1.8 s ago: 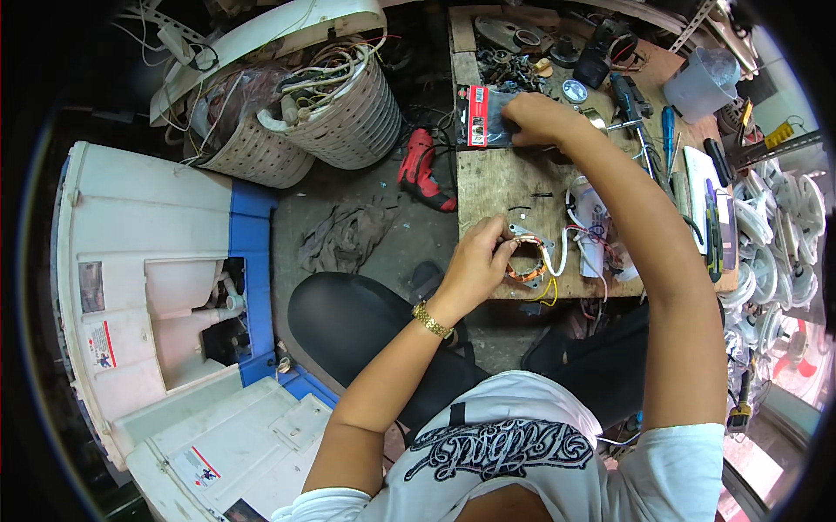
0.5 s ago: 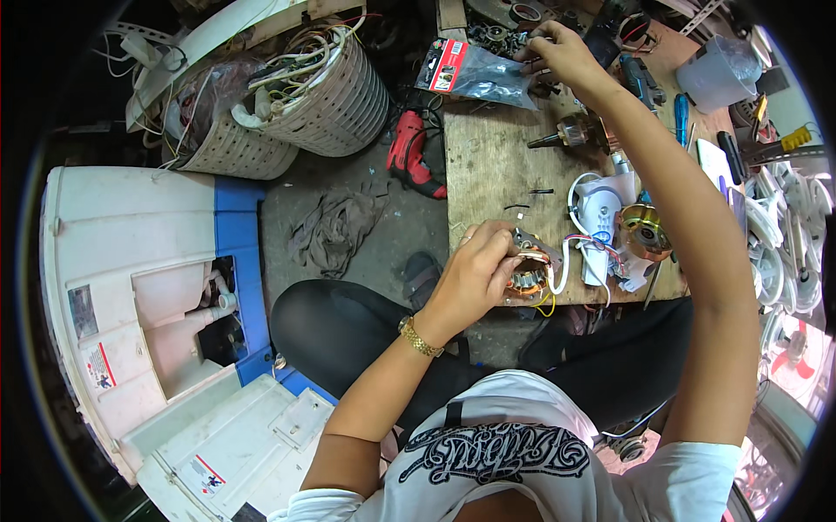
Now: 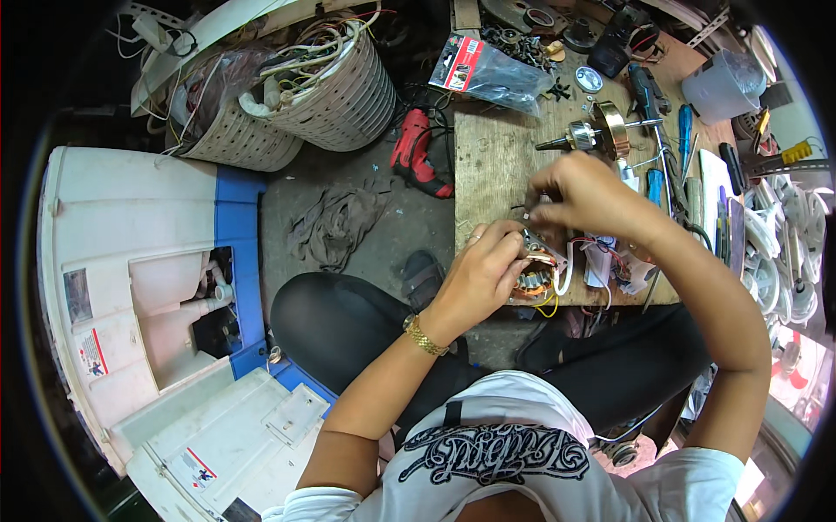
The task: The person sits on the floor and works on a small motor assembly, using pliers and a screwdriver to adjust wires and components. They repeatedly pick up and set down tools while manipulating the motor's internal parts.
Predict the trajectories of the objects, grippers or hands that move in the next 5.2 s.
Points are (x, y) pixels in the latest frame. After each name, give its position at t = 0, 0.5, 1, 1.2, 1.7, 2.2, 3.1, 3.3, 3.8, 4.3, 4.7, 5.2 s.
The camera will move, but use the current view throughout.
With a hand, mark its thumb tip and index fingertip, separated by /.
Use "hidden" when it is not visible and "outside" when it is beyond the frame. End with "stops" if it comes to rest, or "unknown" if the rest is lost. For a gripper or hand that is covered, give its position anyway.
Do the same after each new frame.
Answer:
black cable tie: (520, 207) (527, 235) hidden hidden hidden hidden hidden hidden (561, 244) (562, 247) (546, 251) (531, 215)
left hand: (519, 264)/(517, 251) (519, 260)/(513, 252) (518, 257)/(512, 250) (518, 261)/(513, 252) (522, 242)/(514, 233) (523, 236)/(511, 224) (526, 267)/(520, 257) (525, 289)/(519, 277) (522, 301)/(517, 293) (523, 299)/(519, 288) (523, 292)/(518, 281) (520, 244)/(511, 233)
right hand: (539, 215)/(536, 198) (541, 244)/(541, 227) (556, 215)/(557, 198) (610, 131)/(606, 104) (558, 231)/(561, 201) (542, 243)/(540, 224) (578, 204)/(585, 191) (590, 213)/(597, 198) (594, 242)/(584, 227) (586, 235)/(586, 229) (570, 244)/(563, 239) (542, 207)/(525, 190)

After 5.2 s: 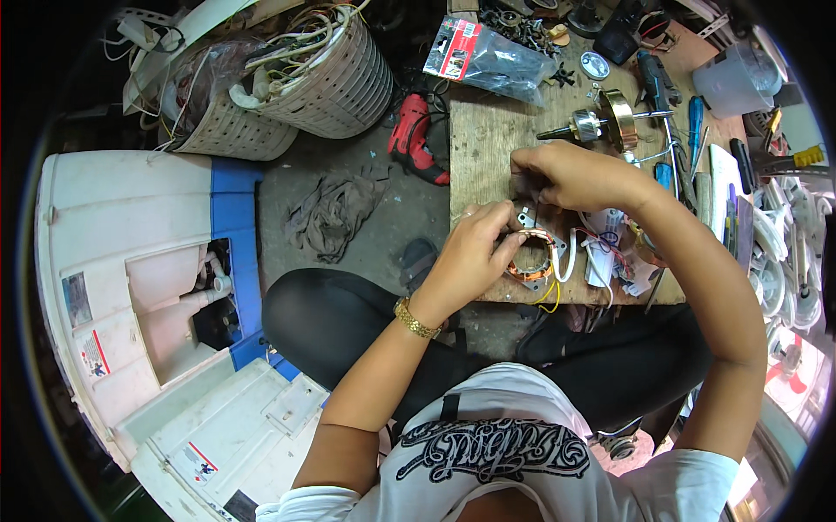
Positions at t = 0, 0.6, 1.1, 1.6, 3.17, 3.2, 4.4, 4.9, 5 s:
black cable tie: (530, 207) (529, 209) (528, 205) (529, 211) (540, 210) (540, 212) (548, 205) stops
left hand: (518, 238)/(510, 227) (522, 231)/(516, 217) (522, 219)/(511, 207) (526, 213)/(527, 202) (535, 202)/(533, 194) (535, 202)/(532, 194) (538, 206)/(536, 196) stops
right hand: (543, 200)/(525, 182) (542, 207)/(519, 171) (547, 216)/(533, 144) (549, 239)/(537, 205) (542, 220)/(556, 218) (542, 221)/(556, 219) (547, 211)/(564, 208) (555, 199)/(558, 193) (555, 199)/(557, 194)

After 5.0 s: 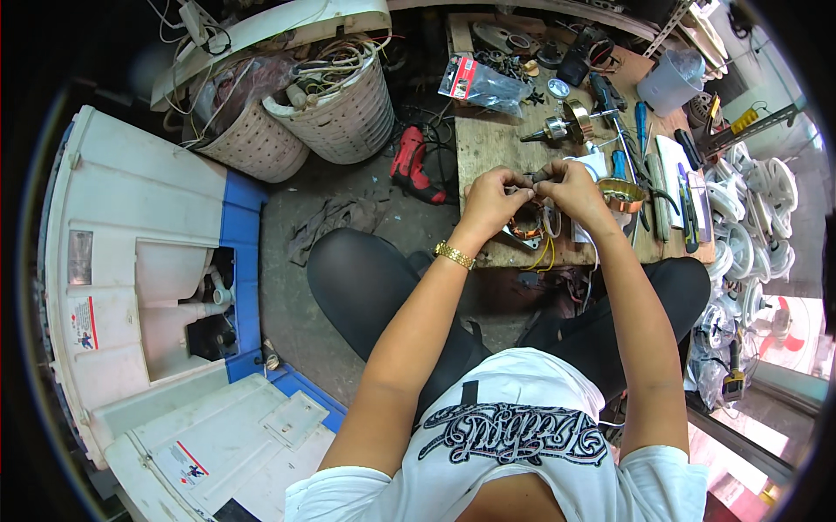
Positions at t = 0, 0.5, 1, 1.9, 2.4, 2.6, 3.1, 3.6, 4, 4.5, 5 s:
black-handled cutting pliers: (657, 194) (657, 194) (657, 194) (657, 194) (657, 194) (657, 194) (657, 194) (657, 194) (657, 194) (655, 190) (691, 190)
left hand: (529, 193)/(523, 187) (531, 196)/(524, 193) (518, 203)/(515, 196) (514, 198)/(511, 193) (518, 202)/(512, 196) (519, 202)/(514, 197) (521, 207)/(513, 198) (521, 205)/(511, 198) (522, 204)/(512, 195) (511, 214)/(498, 198) (515, 213)/(503, 193)
right hand: (538, 187)/(539, 185) (535, 184)/(542, 188) (531, 194)/(533, 187) (528, 189)/(534, 186) (528, 189)/(532, 183) (529, 187)/(533, 182) (530, 184)/(537, 184) (528, 187)/(530, 188) (527, 189)/(530, 188) (658, 192)/(654, 177) (694, 173)/(675, 161)

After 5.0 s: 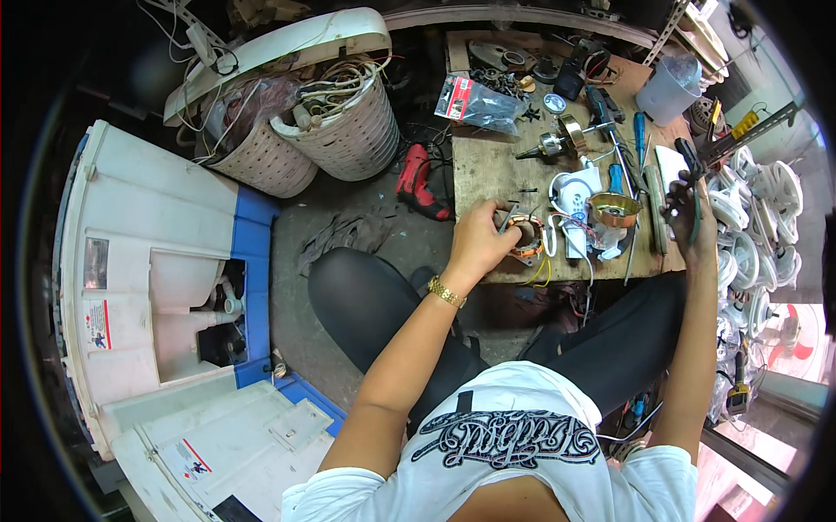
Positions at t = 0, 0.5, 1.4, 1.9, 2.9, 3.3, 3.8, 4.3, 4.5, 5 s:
black-handled cutting pliers: (691, 202) (560, 228) (547, 223) (546, 222) (658, 213) stops
black cable tie: hidden hidden hidden hidden hidden hidden (521, 93) (529, 217) (527, 216) (527, 223)
right hand: (695, 184)/(676, 173) (576, 243)/(565, 213) (556, 232)/(553, 209) (549, 233)/(560, 218) (551, 121)/(550, 111) (494, 120)/(495, 111) (526, 93)/(521, 92) (535, 226)/(537, 213) (532, 223)/(536, 211) (534, 230)/(538, 218)

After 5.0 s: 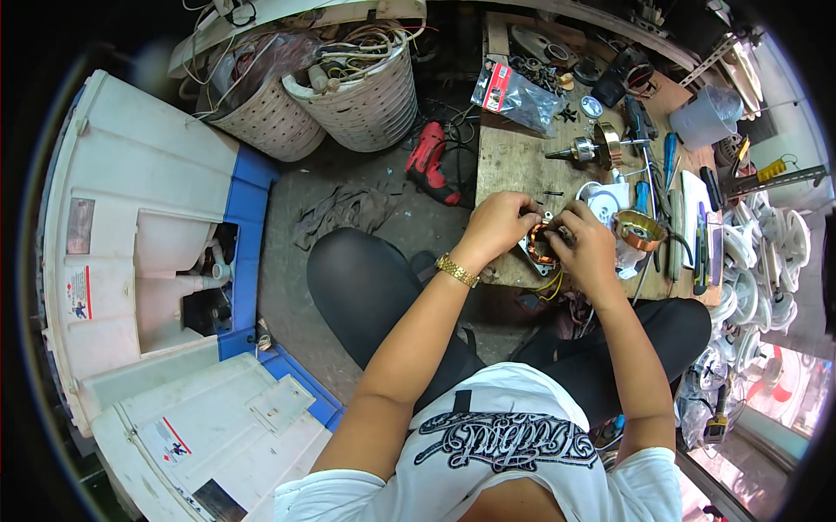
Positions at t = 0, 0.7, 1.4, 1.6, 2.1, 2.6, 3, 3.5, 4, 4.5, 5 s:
black cable tie: (545, 227) (543, 225) (544, 222) (542, 217) (547, 218) (546, 218) (539, 219) (545, 221) (551, 223) (557, 225) (556, 209)
left hand: (535, 218)/(530, 213) (539, 218)/(533, 213) (539, 218)/(534, 212) (539, 221)/(535, 212) (545, 230)/(536, 214) (539, 225)/(529, 216) (537, 225)/(527, 218) (527, 225)/(516, 208) (530, 240)/(521, 222) (525, 261)/(528, 232) (533, 264)/(536, 233)
right hand: (552, 235)/(557, 223) (552, 238)/(556, 225) (552, 231)/(559, 224) (552, 228)/(561, 224) (554, 224)/(566, 214) (553, 225)/(555, 211) (549, 228)/(547, 214) (579, 193)/(583, 186) (596, 190)/(597, 189) (601, 212)/(595, 200) (590, 219)/(583, 205)

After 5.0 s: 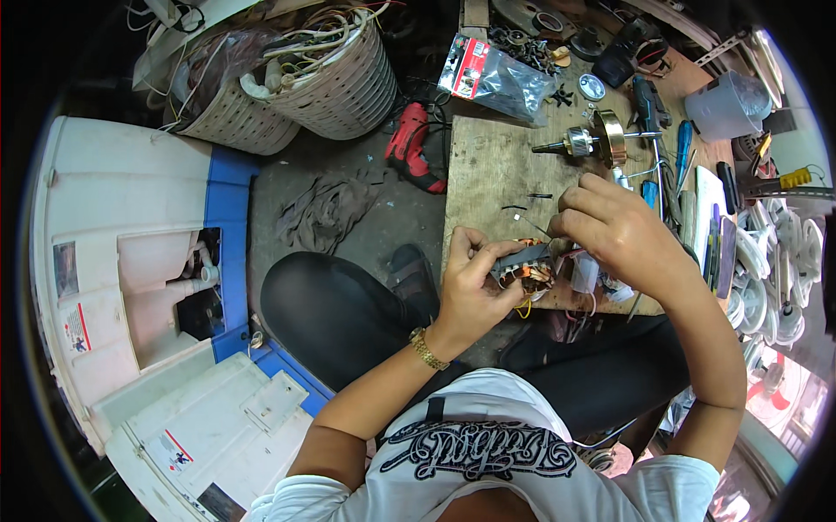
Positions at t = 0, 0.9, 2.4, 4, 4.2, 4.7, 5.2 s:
copper-wound motor stator: (524, 268) (523, 265) (521, 242) stops
black cable tie: (536, 227) (537, 228) (514, 192) (515, 198) (522, 202) (528, 196) (529, 195)
left hand: (512, 280)/(515, 246) (513, 275)/(517, 242) (510, 239)/(498, 205) (518, 231)/(507, 207) (524, 222)/(514, 209) (527, 208)/(518, 207) (528, 205)/(519, 207)
right hand: (578, 240)/(570, 222) (565, 220)/(566, 213) (518, 197)/(524, 192) (521, 194)/(524, 185) (523, 196)/(523, 192) (531, 191)/(530, 196) (532, 190)/(531, 197)

